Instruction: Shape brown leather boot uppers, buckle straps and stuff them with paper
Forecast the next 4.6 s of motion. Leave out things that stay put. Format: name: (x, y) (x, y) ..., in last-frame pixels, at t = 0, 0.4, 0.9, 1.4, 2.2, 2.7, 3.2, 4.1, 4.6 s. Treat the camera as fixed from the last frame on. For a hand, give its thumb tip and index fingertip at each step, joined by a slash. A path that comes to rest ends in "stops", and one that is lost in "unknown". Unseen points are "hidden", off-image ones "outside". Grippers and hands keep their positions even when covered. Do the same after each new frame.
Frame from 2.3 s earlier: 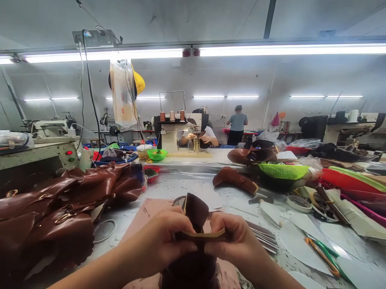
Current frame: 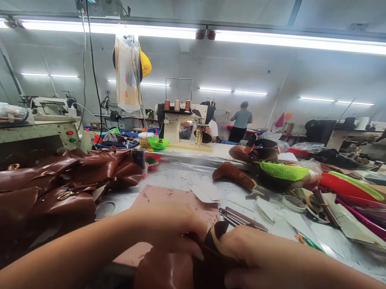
brown leather boot upper with black lining: (199, 265) (200, 264) (200, 254) (199, 245) (198, 237) (171, 229) (182, 213) (175, 220) (173, 217)
left hand: (203, 265)/(203, 260) (209, 248)/(203, 245) (210, 238)/(207, 230) (208, 216)/(201, 214) (177, 263)/(182, 257) (158, 207)/(153, 216) (161, 173)/(162, 176) (158, 250)/(164, 246) (162, 257)/(176, 249)
right hand: (235, 286)/(238, 279) (228, 272)/(234, 261) (228, 248)/(235, 245) (227, 231)/(226, 231) (204, 242)/(216, 260) (202, 196)/(199, 198) (172, 227)/(174, 217) (200, 219)/(199, 222) (187, 207)/(186, 204)

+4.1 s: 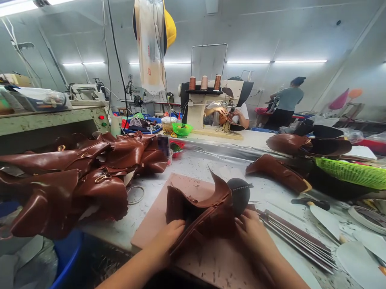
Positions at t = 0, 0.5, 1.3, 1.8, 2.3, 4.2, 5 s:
brown leather boot upper with black lining: (205, 215) (202, 211) (207, 214) (208, 224) (209, 227) (213, 225) (213, 223)
left hand: (190, 247)/(196, 242) (195, 256)/(210, 250) (201, 269)/(204, 241) (181, 252)/(190, 236) (177, 237)/(185, 229) (184, 232)/(190, 223) (187, 229)/(192, 221)
right hand: (236, 219)/(231, 220) (218, 202)/(216, 198) (245, 231)/(235, 225) (229, 226)/(227, 228) (229, 237)/(228, 238) (243, 219)/(230, 228) (234, 231)/(228, 229)

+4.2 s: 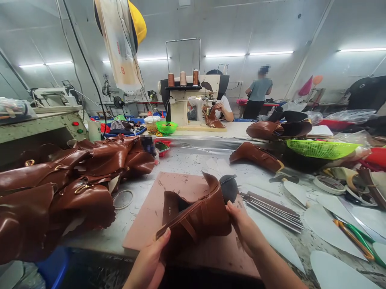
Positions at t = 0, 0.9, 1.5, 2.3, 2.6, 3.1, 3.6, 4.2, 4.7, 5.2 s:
brown leather boot upper with black lining: (198, 215) (197, 213) (197, 216) (203, 221) (204, 233) (205, 235) (209, 245) (190, 265) (188, 277) (205, 250)
left hand: (171, 226)/(177, 218) (172, 224)/(178, 215) (173, 224)/(179, 217) (194, 249)/(198, 233) (210, 265)/(201, 245) (206, 274)/(208, 254) (203, 256)/(201, 222) (192, 284)/outside outside outside/(203, 270)
right hand: (224, 204)/(215, 215) (216, 217)/(213, 216) (213, 225)/(208, 214) unknown

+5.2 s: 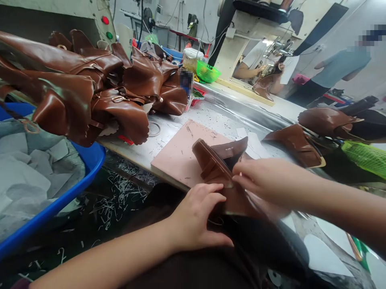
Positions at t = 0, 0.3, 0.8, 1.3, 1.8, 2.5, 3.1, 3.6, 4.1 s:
brown leather boot upper with black lining: (232, 189) (239, 173) (240, 172) (244, 165) (238, 168) (235, 165) (236, 169) (241, 172) (240, 170)
left hand: (237, 242)/(227, 200) (235, 183)/(242, 176) (237, 163)/(237, 173) (223, 157)/(230, 158) (212, 174)/(218, 172) (209, 169)/(210, 173) (211, 175)/(212, 173) (220, 178)/(230, 168) (229, 174)/(233, 173)
right hand: (237, 179)/(242, 185) (267, 189)/(268, 196) (251, 173)/(247, 165) (242, 182)/(232, 190) (233, 184)/(224, 182) (228, 182)/(216, 174) (243, 215)/(235, 219) (269, 181)/(265, 173) (267, 190)/(258, 188)

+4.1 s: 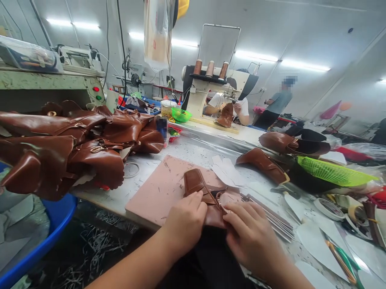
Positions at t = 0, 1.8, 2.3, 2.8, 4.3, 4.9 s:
brown leather boot upper with black lining: (208, 205) (202, 213) (205, 215) (205, 210) (202, 198) (235, 173)
left hand: (199, 211)/(205, 208) (177, 217)/(182, 203) (179, 219)/(187, 210) (177, 205)/(182, 198) (176, 190)/(178, 185) (174, 190)/(176, 188)
right hand: (230, 222)/(223, 222) (215, 226)/(206, 219) (217, 225)/(212, 212) (217, 207)/(214, 205) (226, 218)/(228, 219) (216, 199)/(210, 195)

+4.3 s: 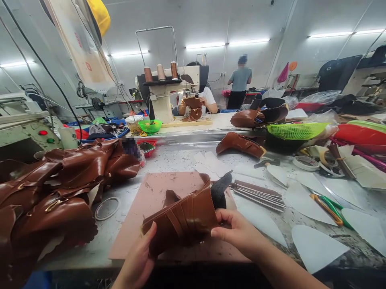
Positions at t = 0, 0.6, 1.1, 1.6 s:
brown leather boot upper with black lining: (186, 217) (206, 178) (170, 201) (171, 200)
left hand: (157, 219)/(161, 210) (151, 224)/(156, 218) (175, 232)/(182, 223) (191, 224)/(196, 207)
right hand: (210, 232)/(215, 230) (196, 215)/(190, 212) (200, 231)/(201, 236) (202, 224)/(202, 228)

